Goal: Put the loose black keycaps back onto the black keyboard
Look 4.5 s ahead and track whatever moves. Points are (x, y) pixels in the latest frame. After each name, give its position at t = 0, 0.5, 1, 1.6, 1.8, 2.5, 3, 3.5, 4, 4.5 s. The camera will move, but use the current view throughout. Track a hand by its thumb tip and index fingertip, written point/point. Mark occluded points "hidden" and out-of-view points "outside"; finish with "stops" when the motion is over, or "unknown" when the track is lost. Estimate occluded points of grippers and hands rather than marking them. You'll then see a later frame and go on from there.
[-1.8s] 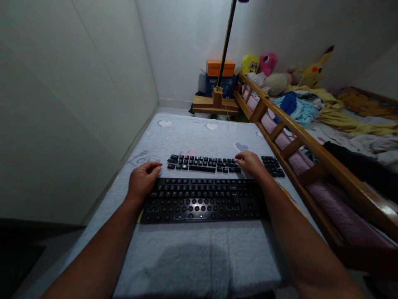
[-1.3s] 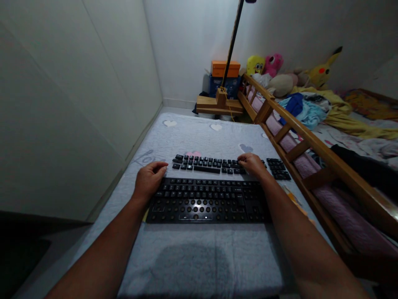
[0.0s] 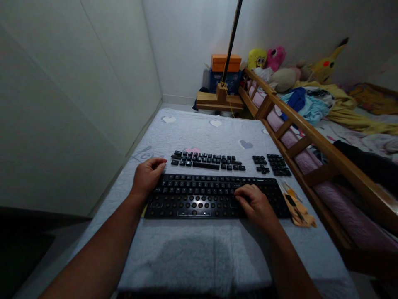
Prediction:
right hand: (238, 196)/(234, 198) (237, 196)/(234, 197) (237, 199)/(231, 198) (235, 200)/(230, 198) (235, 199)/(230, 198) (235, 199)/(232, 204) (242, 194)/(239, 195) (242, 162)/(238, 161) (235, 158)/(232, 158) (234, 159)/(231, 159)

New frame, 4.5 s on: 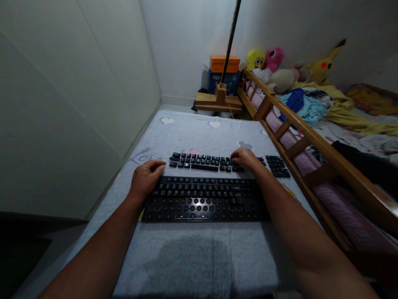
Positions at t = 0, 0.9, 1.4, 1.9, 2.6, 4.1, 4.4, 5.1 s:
black keycap: (232, 159) (228, 199) stops
right hand: (233, 160)/(230, 160) (232, 201)/(226, 198) (231, 202)/(225, 196) (230, 203)/(226, 201) (230, 201)/(225, 201) (229, 197)/(225, 201) (229, 198)/(227, 201) (232, 196)/(230, 201)

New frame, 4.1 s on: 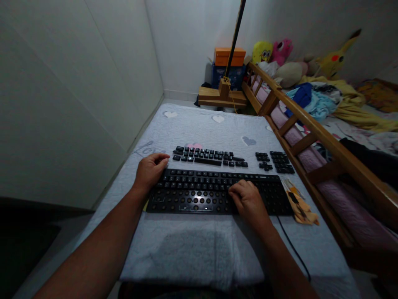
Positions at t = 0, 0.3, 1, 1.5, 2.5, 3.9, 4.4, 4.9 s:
black keycap: (231, 154) (231, 154) (231, 154) (231, 154) (231, 153) (225, 190) stops
right hand: (232, 191)/(228, 195) (232, 192)/(230, 194) (235, 190)/(232, 195) (241, 156)/(238, 156) (232, 153)/(229, 153) (230, 194)/(226, 192) (228, 197)/(222, 193) (227, 195)/(223, 195)

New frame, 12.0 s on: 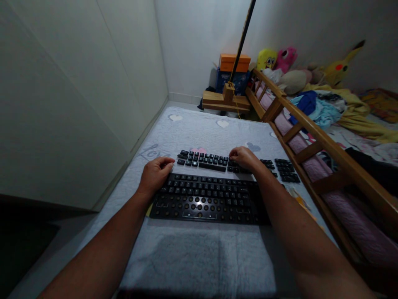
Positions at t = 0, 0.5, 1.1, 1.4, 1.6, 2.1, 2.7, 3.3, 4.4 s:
black keycap: (231, 158) (232, 155) (222, 198) stops
right hand: (232, 159)/(229, 159) (234, 155)/(230, 157) (226, 203)/(220, 199) (224, 202)/(221, 200) (224, 201)/(221, 199) (223, 201)/(220, 202) (222, 202)/(218, 205) (222, 203)/(218, 204) (222, 205)/(218, 209)

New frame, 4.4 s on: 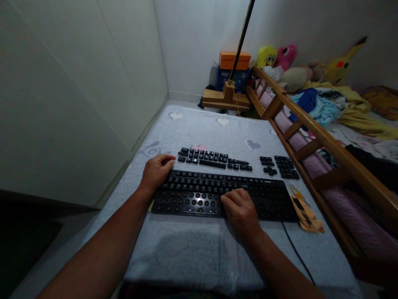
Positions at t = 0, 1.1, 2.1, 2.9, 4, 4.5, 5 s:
black keycap: (226, 155) (225, 154) (220, 190) (217, 194) stops
right hand: (223, 201)/(219, 204) (226, 156)/(225, 155) (224, 193)/(221, 194) (220, 194)/(215, 196) (216, 197)/(213, 201) (228, 191)/(222, 192) (228, 157)/(225, 156)

